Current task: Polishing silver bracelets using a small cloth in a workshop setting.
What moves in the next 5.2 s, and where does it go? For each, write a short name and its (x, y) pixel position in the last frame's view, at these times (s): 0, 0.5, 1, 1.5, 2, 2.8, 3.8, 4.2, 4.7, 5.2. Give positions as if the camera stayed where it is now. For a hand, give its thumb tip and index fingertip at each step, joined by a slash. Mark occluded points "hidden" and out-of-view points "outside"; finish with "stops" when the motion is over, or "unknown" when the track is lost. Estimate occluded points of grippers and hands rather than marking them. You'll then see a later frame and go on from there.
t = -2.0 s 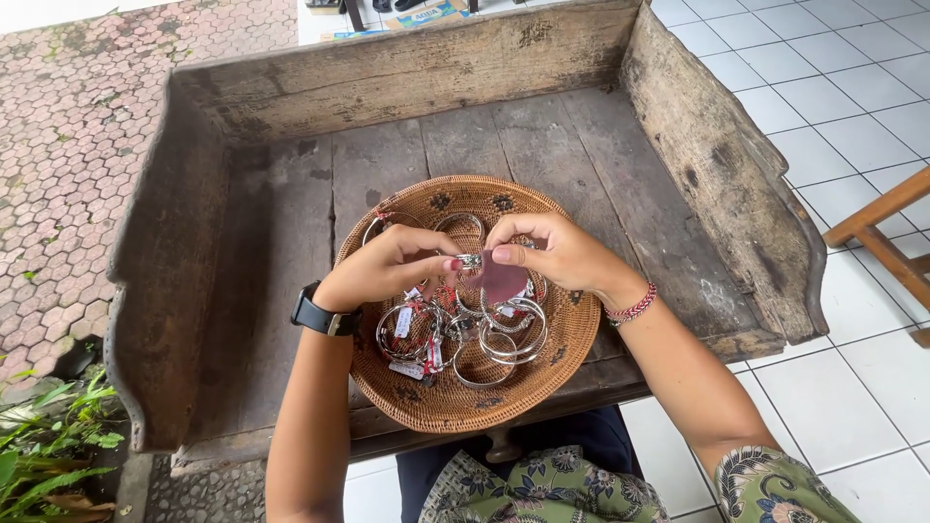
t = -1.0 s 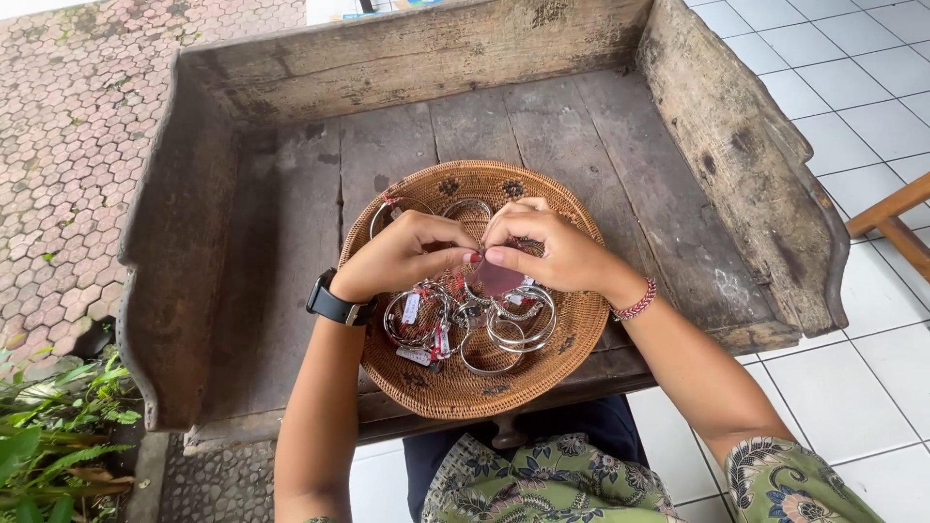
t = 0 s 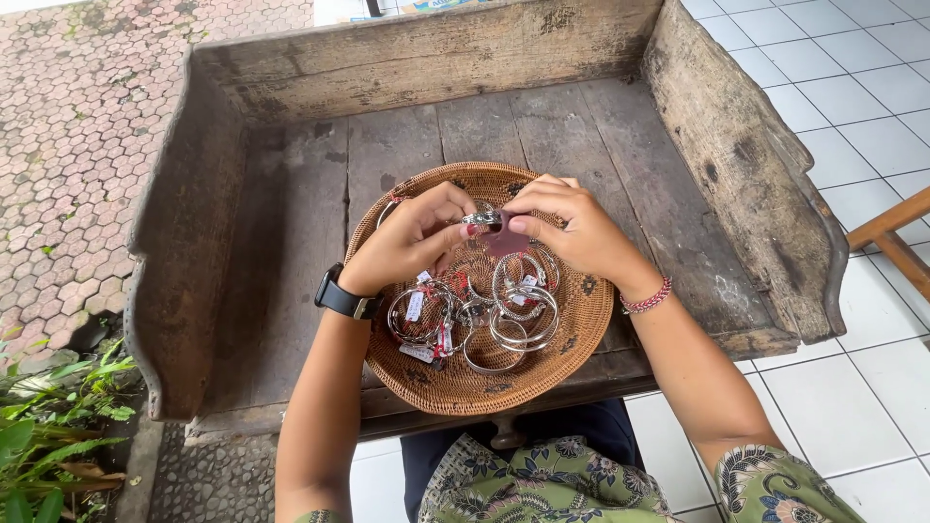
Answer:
wide engraved silver bracelet: (482, 219) (479, 232) (479, 216) (480, 213) (478, 233) (481, 212) (478, 232) (479, 240) (486, 226) (492, 218)
small maroon polishing cloth: (507, 238) (506, 251) (498, 245) (504, 242) (504, 243) (512, 237) (503, 247) (506, 249) (510, 228) (524, 221)
left hand: (469, 232)/(476, 218) (479, 239)/(487, 235) (459, 224)/(469, 225) (459, 224)/(477, 234) (477, 238)/(482, 253) (466, 221)/(480, 230) (477, 238)/(464, 256) (486, 244)/(475, 260) (473, 242)/(482, 254) (473, 230)/(490, 222)
right hand: (510, 220)/(501, 220) (499, 235)/(490, 230) (508, 228)/(495, 223) (509, 221)/(495, 215) (499, 231)/(485, 219) (512, 215)/(502, 208) (505, 234)/(485, 226) (499, 246)/(487, 231) (505, 223)/(492, 212) (514, 218)/(507, 210)

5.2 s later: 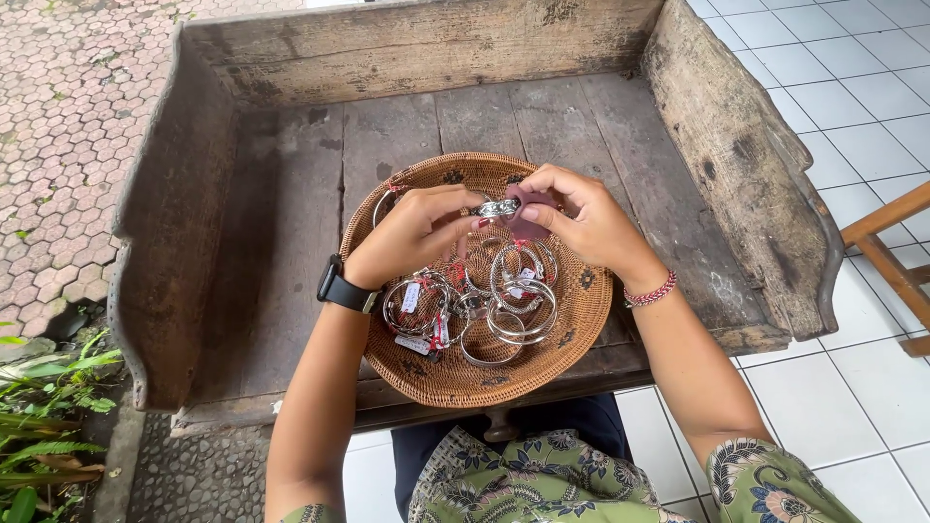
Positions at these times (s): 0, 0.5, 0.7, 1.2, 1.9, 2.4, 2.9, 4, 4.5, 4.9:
wide engraved silver bracelet: (496, 209) (493, 223) (493, 232) (496, 239) (489, 236) (485, 233) (485, 228) (482, 231) (485, 223) (482, 210)
small maroon polishing cloth: (529, 212) (524, 240) (524, 244) (523, 239) (518, 232) (513, 233) (513, 240) (513, 257) (506, 272) (514, 252)
left hand: (476, 221)/(493, 213) (485, 236)/(480, 242) (486, 248)/(480, 254) (492, 240)/(492, 253) (490, 236)/(496, 251) (490, 239)/(489, 243) (491, 233)/(485, 249) (483, 224)/(474, 250) (483, 220)/(472, 243) (488, 244)/(496, 181)
right hand: (518, 209)/(512, 201) (518, 225)/(507, 220) (523, 234)/(513, 222) (514, 239)/(498, 229) (508, 241)/(507, 230) (510, 239)/(508, 234) (504, 222)/(501, 230) (514, 247)/(497, 264) (507, 264)/(500, 256) (515, 237)/(503, 231)

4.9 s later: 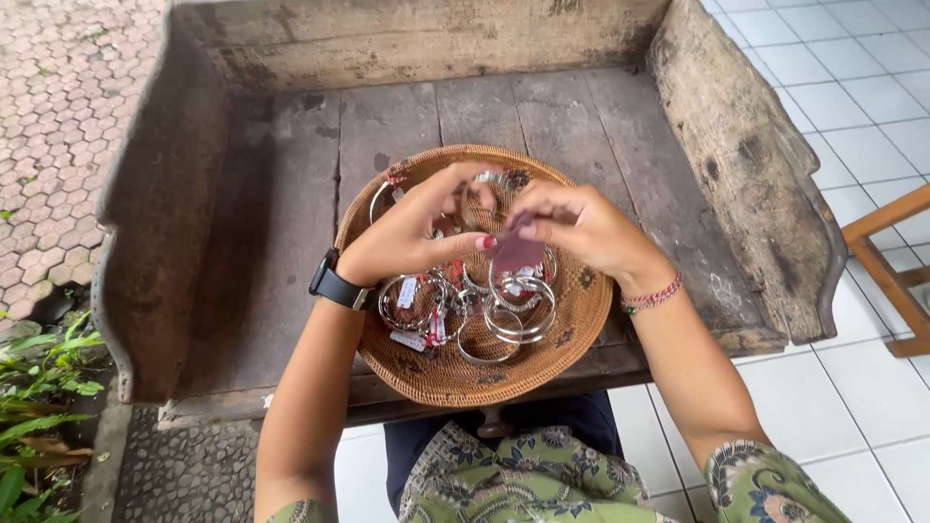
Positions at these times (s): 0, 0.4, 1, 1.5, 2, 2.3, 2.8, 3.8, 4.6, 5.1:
wide engraved silver bracelet: (484, 203) (473, 204) (478, 202) (492, 205) (495, 221) (496, 223) (495, 228) (488, 202) (484, 193) (492, 195)
small maroon polishing cloth: (516, 247) (515, 232) (514, 233) (536, 207) (537, 207) (531, 196) (528, 204) (523, 207) (489, 218) (494, 214)
left hand: (489, 238)/(499, 173) (488, 238)/(496, 155) (491, 248)/(495, 167) (489, 244)/(498, 165) (502, 265)/(514, 186) (498, 264)/(510, 191) (500, 273)/(513, 200) (489, 238)/(498, 161) (478, 230)/(493, 154) (481, 238)/(502, 172)
right hand: (517, 231)/(505, 225) (523, 212)/(503, 206) (510, 212)/(492, 209) (556, 147)/(504, 175) (539, 198)/(520, 163) (514, 213)/(515, 163) (509, 199)/(517, 181) (512, 198)/(511, 190) (494, 219)/(498, 207) (498, 207)/(496, 207)

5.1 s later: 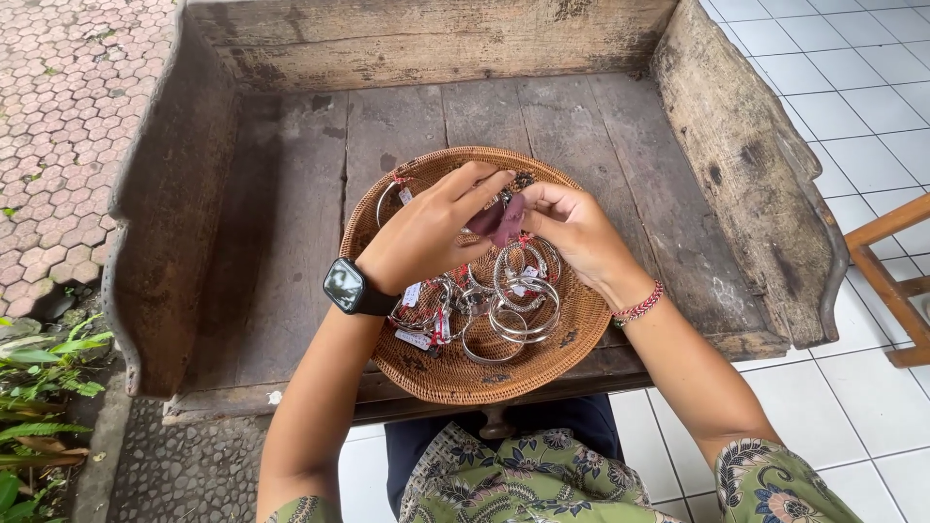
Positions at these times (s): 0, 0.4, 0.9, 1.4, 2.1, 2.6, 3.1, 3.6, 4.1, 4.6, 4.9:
small maroon polishing cloth: (500, 219) (494, 222) (496, 226) (494, 224) (499, 220) (493, 229) (499, 221) (493, 228) (489, 234) (490, 233) (510, 206)
left hand: (486, 243)/(507, 178) (489, 243)/(494, 161) (484, 250)/(504, 179) (479, 240)/(507, 170) (494, 245)/(498, 137) (480, 230)/(504, 149) (483, 245)/(499, 130) (485, 238)/(506, 153) (494, 226)/(511, 166) (482, 234)/(507, 169) (501, 244)/(516, 162)
right hand: (503, 212)/(502, 212) (498, 227)/(498, 216) (500, 216)/(499, 218) (492, 231)/(492, 228) (494, 225)/(495, 226) (504, 229)/(501, 225) (514, 217)/(505, 213) (504, 232)/(502, 220) (501, 239)/(502, 232) (494, 243)/(491, 236) (531, 201)/(517, 194)

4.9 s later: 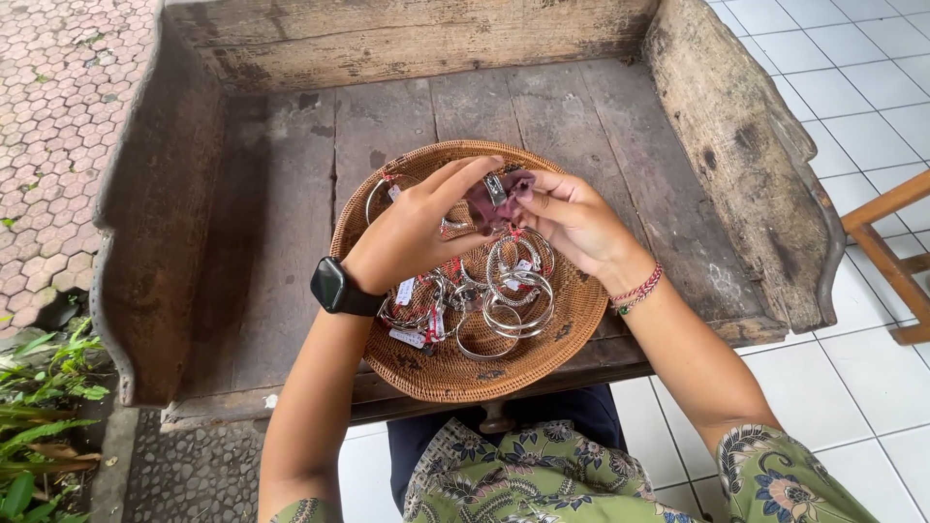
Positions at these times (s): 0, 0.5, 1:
right hand: (520, 194)/(506, 188) (500, 209)/(493, 198) (505, 205)/(496, 196)

